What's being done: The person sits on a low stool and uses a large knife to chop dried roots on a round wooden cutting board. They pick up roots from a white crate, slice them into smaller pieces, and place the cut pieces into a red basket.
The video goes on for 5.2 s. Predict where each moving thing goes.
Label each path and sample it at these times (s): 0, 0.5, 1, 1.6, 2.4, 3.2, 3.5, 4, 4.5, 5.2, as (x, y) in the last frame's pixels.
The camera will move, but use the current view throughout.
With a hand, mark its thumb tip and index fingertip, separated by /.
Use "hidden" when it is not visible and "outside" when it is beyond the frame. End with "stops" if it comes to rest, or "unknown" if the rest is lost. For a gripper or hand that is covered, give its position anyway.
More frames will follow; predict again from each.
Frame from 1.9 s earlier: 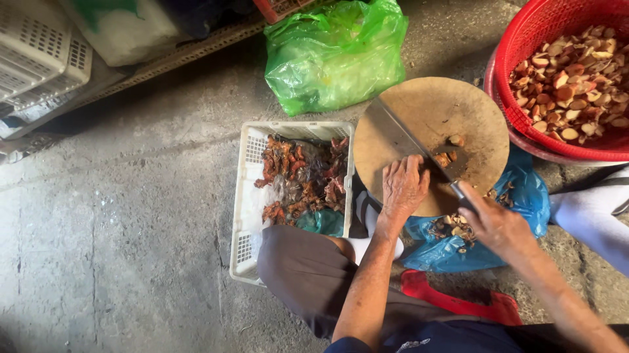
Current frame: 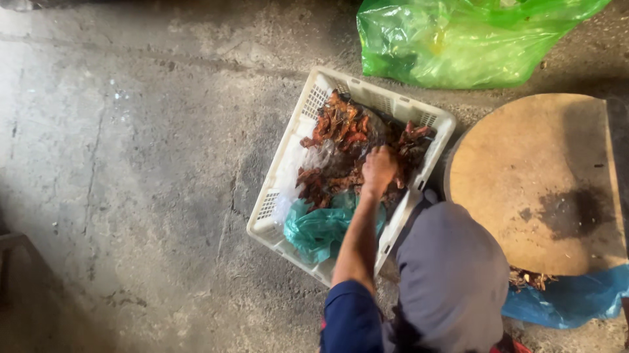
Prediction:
large knife with black handle: hidden hidden outside outside outside (615, 227) outside outside (628, 250) (589, 221)
reddish knobby root: (395, 169) (390, 159) (436, 151) (617, 207) (585, 224) (546, 193) (533, 171) (533, 171) (570, 202) (593, 223)
left hand: (391, 156)/(386, 151) (383, 149)/(385, 152) (418, 148)/(416, 130) (619, 220)/(599, 199) (567, 233)/(567, 215) (531, 202)/(533, 179) (624, 239)/outside (564, 242)/(566, 229) (551, 214)/(552, 199) (570, 234)/(585, 210)

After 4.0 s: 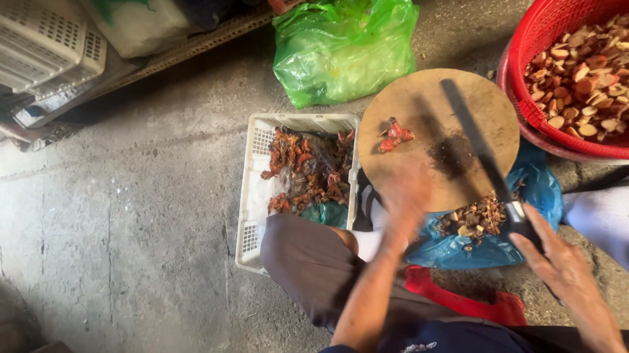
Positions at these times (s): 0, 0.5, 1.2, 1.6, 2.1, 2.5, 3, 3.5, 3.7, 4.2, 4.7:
large knife with black handle: (491, 169) (489, 172) (445, 159) (458, 144) (460, 157) (451, 158) (454, 160) (559, 135) (592, 143) (507, 170) (467, 145)
reddish knobby root: (394, 135) (423, 149) (437, 158) (436, 156) (435, 156) (432, 159) (436, 158) (470, 147) (504, 176) (448, 151) (436, 160)
left hand: (435, 180)/(433, 170) (419, 163)/(414, 152) (433, 173)/(431, 151) (436, 171)/(430, 150) (437, 169)/(431, 154) (434, 169)/(428, 154) (437, 166)/(430, 154) (467, 146)/(469, 144) (501, 177)/(498, 164) (448, 162)/(439, 143) (427, 175)/(418, 161)
right hand: (509, 240)/(522, 208) (507, 240)/(521, 208) (477, 215)/(479, 181) (479, 210)/(491, 175) (477, 205)/(483, 174) (476, 213)/(482, 179) (478, 213)/(486, 178) (562, 222)/(581, 185) (583, 227)/(604, 192) (517, 225)/(533, 194) (488, 213)/(494, 183)

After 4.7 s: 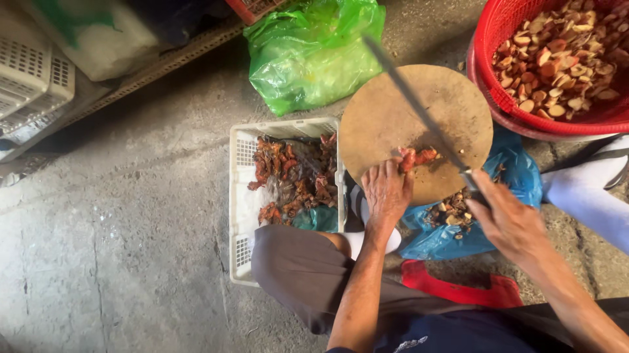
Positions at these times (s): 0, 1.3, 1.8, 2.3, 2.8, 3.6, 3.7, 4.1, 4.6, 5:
large knife with black handle: (442, 140) (439, 131) (452, 126) (445, 129) (440, 137) (435, 161) (455, 153) (503, 126) (456, 140) (437, 150)
reddish knobby root: (415, 157) (418, 152) (417, 152) (415, 154) (416, 155) (411, 156) (411, 155) (425, 153) (437, 153) (420, 157)
left hand: (407, 172)/(398, 159) (413, 169)/(404, 158) (417, 170)/(407, 163) (418, 168)/(409, 162) (420, 167)/(410, 162) (415, 167)/(407, 159) (414, 167)/(406, 158) (421, 163)/(417, 152) (429, 164)/(429, 148) (419, 161)/(414, 154)
right hand: (468, 204)/(471, 174) (468, 194)/(473, 160) (473, 194)/(479, 161) (468, 196)/(473, 164) (460, 198)/(466, 166) (468, 209)/(468, 180) (486, 201)/(488, 174) (519, 185)/(523, 162) (480, 200)/(490, 165) (467, 197)/(468, 166)

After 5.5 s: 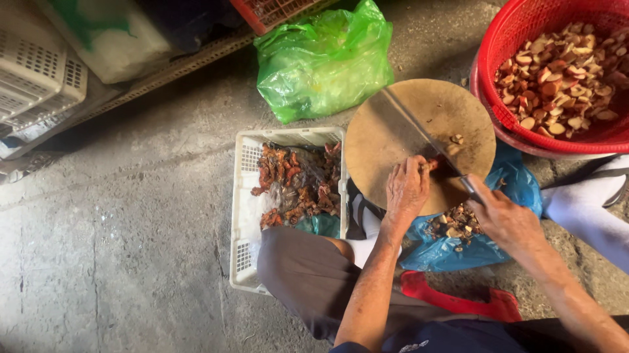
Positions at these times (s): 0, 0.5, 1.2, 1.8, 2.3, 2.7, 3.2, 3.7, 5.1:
large knife with black handle: (444, 157) (445, 159) (442, 143) (437, 145) (430, 149) (427, 150) (425, 160) (427, 164) hidden
reddish knobby root: (429, 165) (431, 165) (433, 163) (423, 167) (423, 167) (420, 169) (416, 168) (417, 168) hidden
left hand: (425, 169)/(422, 162) (427, 170)/(424, 162) (426, 169)/(422, 163) (419, 177)/(415, 169) (420, 177)/(415, 170) (419, 175)/(414, 170) (417, 176)/(415, 171) (415, 175)/(411, 171) (277, 178)/(271, 177)
right hand: (472, 204)/(474, 172) (472, 206)/(474, 174) (471, 207)/(476, 174) (465, 203)/(469, 172) (461, 209)/(462, 183) (460, 212)/(463, 180) (458, 214)/(459, 182) (460, 218)/(460, 187) unknown

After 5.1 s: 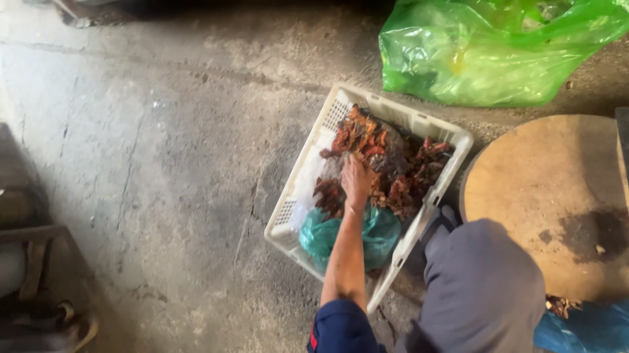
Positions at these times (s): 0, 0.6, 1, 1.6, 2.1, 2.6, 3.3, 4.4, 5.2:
large knife with black handle: hidden hidden hidden outside outside (619, 281) (618, 260) outside (620, 255)
large branched root clump: (362, 137) (367, 128) (434, 173) (592, 247) (572, 248) (556, 226) (577, 233) (596, 229) (584, 236)
left hand: (368, 159)/(361, 155) (373, 143)/(362, 139) (405, 169)/(431, 172) (563, 266)/(564, 249) (533, 257)/(518, 228) (522, 219)/(506, 199) (531, 221)/(527, 215) (587, 220)/(613, 206) (572, 242)/(579, 218)

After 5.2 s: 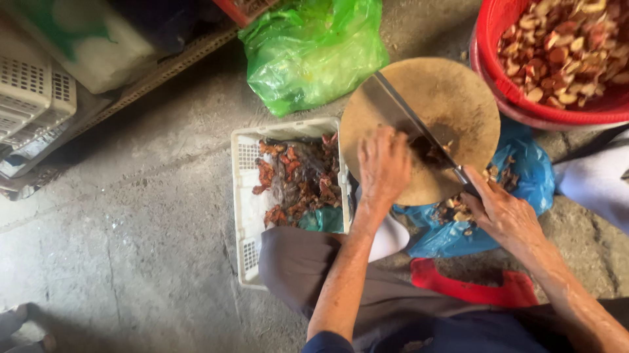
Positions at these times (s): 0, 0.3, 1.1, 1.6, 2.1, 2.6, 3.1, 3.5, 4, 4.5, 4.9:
large knife with black handle: (438, 148) (443, 148) (448, 144) (473, 168) (573, 142) (512, 148) (445, 138) (449, 132) (437, 156) (527, 141) (530, 145)
large branched root clump: (418, 147) (419, 151) (423, 153) (403, 150) (455, 122) (454, 126) (436, 147) (428, 148) (416, 157) (407, 139) (407, 139)
left hand: (409, 156)/(401, 137) (430, 160)/(424, 152) (436, 163)/(429, 155) (408, 156)/(403, 149) (389, 149)/(377, 134) (439, 128)/(431, 122) (426, 154)/(420, 146) (419, 150)/(411, 149) (411, 149)/(402, 150) (455, 157)/(449, 142) (460, 171)/(469, 168)
right hand: (465, 200)/(469, 167) (468, 198)/(474, 164) (471, 202)/(478, 168) (507, 239)/(512, 200) (581, 199)/(582, 185) (534, 209)/(543, 178) (475, 195)/(477, 162) (474, 192)/(483, 158) (463, 204)/(464, 172) (537, 209)/(551, 173) (540, 211)/(550, 178)

